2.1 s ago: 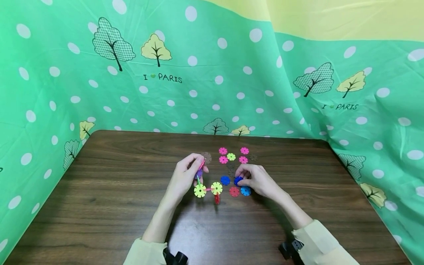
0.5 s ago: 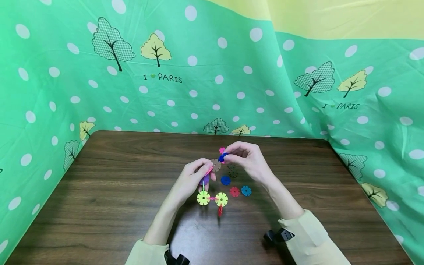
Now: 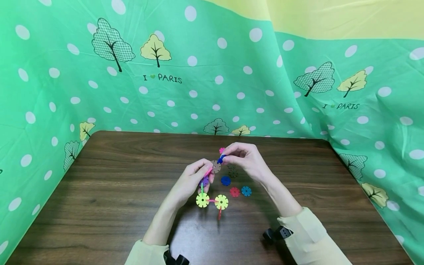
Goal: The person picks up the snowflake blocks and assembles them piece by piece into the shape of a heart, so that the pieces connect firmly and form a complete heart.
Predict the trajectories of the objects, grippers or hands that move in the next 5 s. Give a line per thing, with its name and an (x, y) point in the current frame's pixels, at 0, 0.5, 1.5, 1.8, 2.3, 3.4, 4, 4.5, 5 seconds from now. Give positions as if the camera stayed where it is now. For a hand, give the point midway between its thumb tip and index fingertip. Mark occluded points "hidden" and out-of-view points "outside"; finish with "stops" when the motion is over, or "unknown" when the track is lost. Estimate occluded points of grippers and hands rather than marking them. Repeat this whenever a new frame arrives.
dark blue snowflake block: (222, 158) (220, 160) (218, 159) (215, 157) (209, 155) (209, 154) (209, 155) (214, 156) (219, 158)
light blue snowflake block: (246, 191) (246, 191) (246, 191) (246, 191) (246, 191) (246, 191) (246, 191) (247, 183) (243, 156)
left hand: (219, 171) (217, 170) (217, 168) (216, 165) (211, 162) (211, 162) (211, 162) (215, 164) (219, 166)
right hand: (229, 158) (228, 159) (225, 158) (229, 155) (245, 167) (249, 191) (252, 192) (253, 183) (250, 156)

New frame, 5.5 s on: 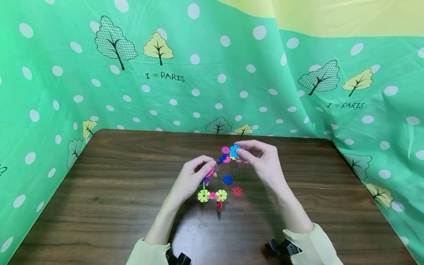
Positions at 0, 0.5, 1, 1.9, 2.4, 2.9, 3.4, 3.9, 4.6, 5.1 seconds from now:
multicolored snowflake block chain: (206, 180) (207, 181) (206, 181) (205, 180) (200, 189) (196, 192) stops
dark blue snowflake block: (223, 159) (224, 161) (223, 161) (219, 158) (211, 166) (207, 168) stops
light blue snowflake block: (235, 152) (231, 153) (229, 154) (224, 151) (215, 158) (212, 159) stops
red snowflake block: (237, 191) (237, 191) (237, 191) (237, 191) (237, 191) (237, 191) (237, 191) (237, 191) (237, 192) (238, 182)
left hand: (222, 166) (224, 168) (223, 167) (218, 161) stops
right hand: (243, 148) (239, 150) (237, 152) (232, 147) (221, 154) (221, 154) (232, 168) (239, 181) (241, 192) (243, 182)

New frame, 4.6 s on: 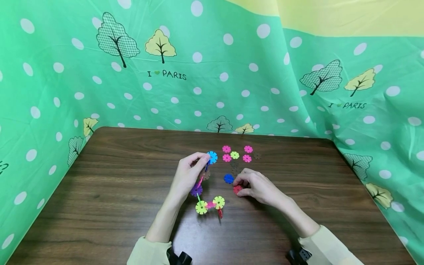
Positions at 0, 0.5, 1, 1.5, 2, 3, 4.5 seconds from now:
red snowflake block: (238, 191) (239, 181) (235, 157) (226, 151) (221, 150) (222, 153) (221, 155)
right hand: (242, 191) (244, 181) (241, 157) (232, 149) (229, 149) (229, 152) (228, 154)

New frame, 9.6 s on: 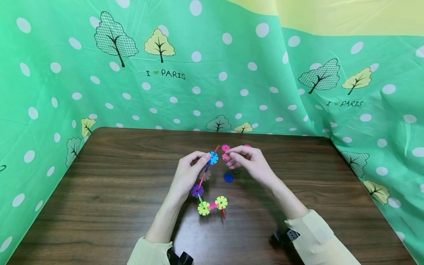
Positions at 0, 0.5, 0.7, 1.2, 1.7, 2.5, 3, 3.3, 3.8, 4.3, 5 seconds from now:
multicolored snowflake block chain: (197, 191) (200, 186) (202, 183) (209, 177) (210, 175) (209, 174) (210, 173) (211, 170) (210, 170) (221, 170) (220, 154)
dark blue snowflake block: (207, 167) (203, 162) (202, 160) (202, 156) (201, 155) (200, 154) (201, 154) (205, 155) (214, 160) (222, 165) (232, 174)
light blue snowflake block: (213, 158) (206, 151) (204, 149) (200, 146) (199, 145) (196, 144) (198, 144) (202, 145) (216, 152) (226, 160) (236, 185)
red snowflake block: (217, 149) (207, 141) (204, 138) (197, 136) (195, 135) (192, 134) (194, 134) (199, 136) (218, 144) (232, 159) (242, 192)
left hand: (217, 158) (211, 152) (208, 150) (206, 148) (205, 148) (203, 147) (204, 147) (208, 148) (220, 154) (231, 162) (241, 184)
right hand: (235, 155) (236, 162) (236, 165) (241, 169) (239, 168) (238, 168) (239, 166) (244, 160) (239, 164) (233, 168) (243, 149)

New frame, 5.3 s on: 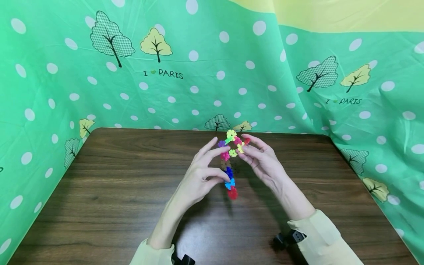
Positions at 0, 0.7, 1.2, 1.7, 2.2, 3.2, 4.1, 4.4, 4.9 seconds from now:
multicolored snowflake block chain: (223, 147) (213, 156) (201, 180) stops
dark blue snowflake block: (229, 173) (218, 179) (213, 197) (212, 197) (212, 196) (210, 195) stops
light blue snowflake block: (230, 183) (220, 186) (217, 202) (218, 201) (218, 200) (216, 200) (215, 198) stops
red snowflake block: (233, 193) (222, 194) (223, 209) (223, 208) (224, 207) (222, 206) (221, 205) (221, 206) (218, 204)
dark blue snowflake block: (227, 177) (227, 177) (227, 177) (227, 177) (227, 177) (227, 177) (227, 172) (230, 157) (224, 149)
left hand: (234, 182) (214, 149) (218, 160) (217, 163) (216, 163) (215, 162) (216, 162) (219, 164) (222, 165)
right hand: (249, 141) (241, 143) (221, 156) (220, 156) (230, 174) (234, 178) (233, 169) (237, 155) (234, 146)

